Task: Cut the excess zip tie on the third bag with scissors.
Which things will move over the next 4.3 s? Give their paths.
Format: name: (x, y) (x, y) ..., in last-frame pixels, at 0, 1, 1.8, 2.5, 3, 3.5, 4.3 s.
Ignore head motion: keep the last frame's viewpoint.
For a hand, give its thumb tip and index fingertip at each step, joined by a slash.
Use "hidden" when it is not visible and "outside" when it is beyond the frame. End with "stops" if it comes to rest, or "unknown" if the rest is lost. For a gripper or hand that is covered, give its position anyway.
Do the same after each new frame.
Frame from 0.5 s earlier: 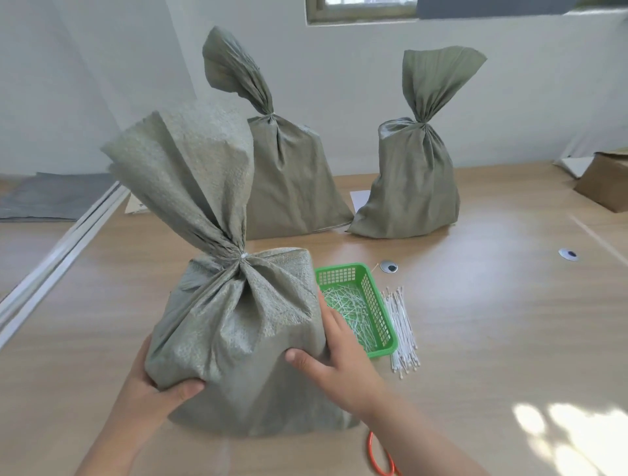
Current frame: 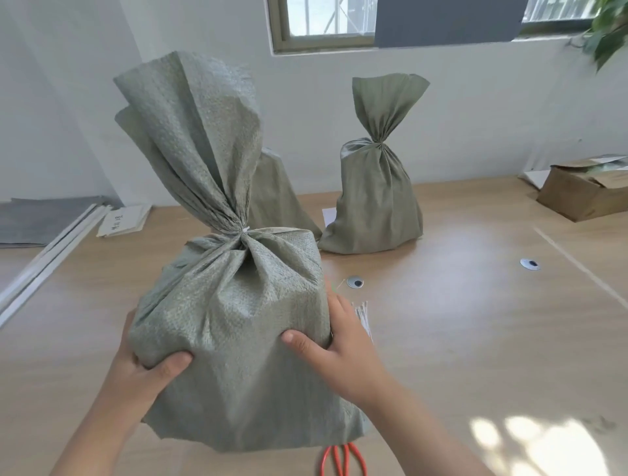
gray-green tied woven bag: (240, 319) (487, 268) (588, 243) (531, 177) (508, 177) (509, 179) (508, 182)
left hand: (194, 362)/(173, 312) (529, 286)/(471, 246) outside/(577, 223) (556, 179)/(526, 166) (532, 176)/(502, 165) (528, 180)/(498, 162) (549, 211)/(524, 192)
right hand: (286, 333)/(314, 270) (603, 268)/(575, 245) outside (585, 174)/(590, 154) (553, 173)/(557, 153) (557, 174)/(565, 151) (581, 195)/(583, 174)

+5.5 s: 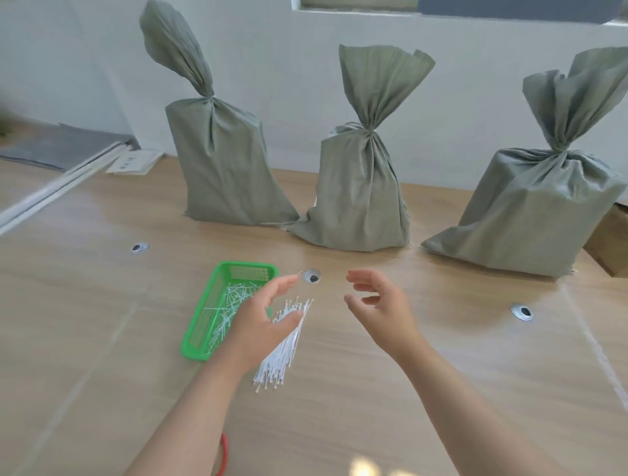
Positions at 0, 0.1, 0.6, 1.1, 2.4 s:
left hand: (300, 314)/(302, 278) (278, 309)/(280, 276) (229, 288)/(236, 266) (234, 287)/(241, 273) (204, 303)/(208, 295)
right hand: (349, 296)/(348, 274) (326, 290)/(326, 269) (286, 273)/(287, 259) (301, 269)/(297, 261) (254, 297)/(248, 289)

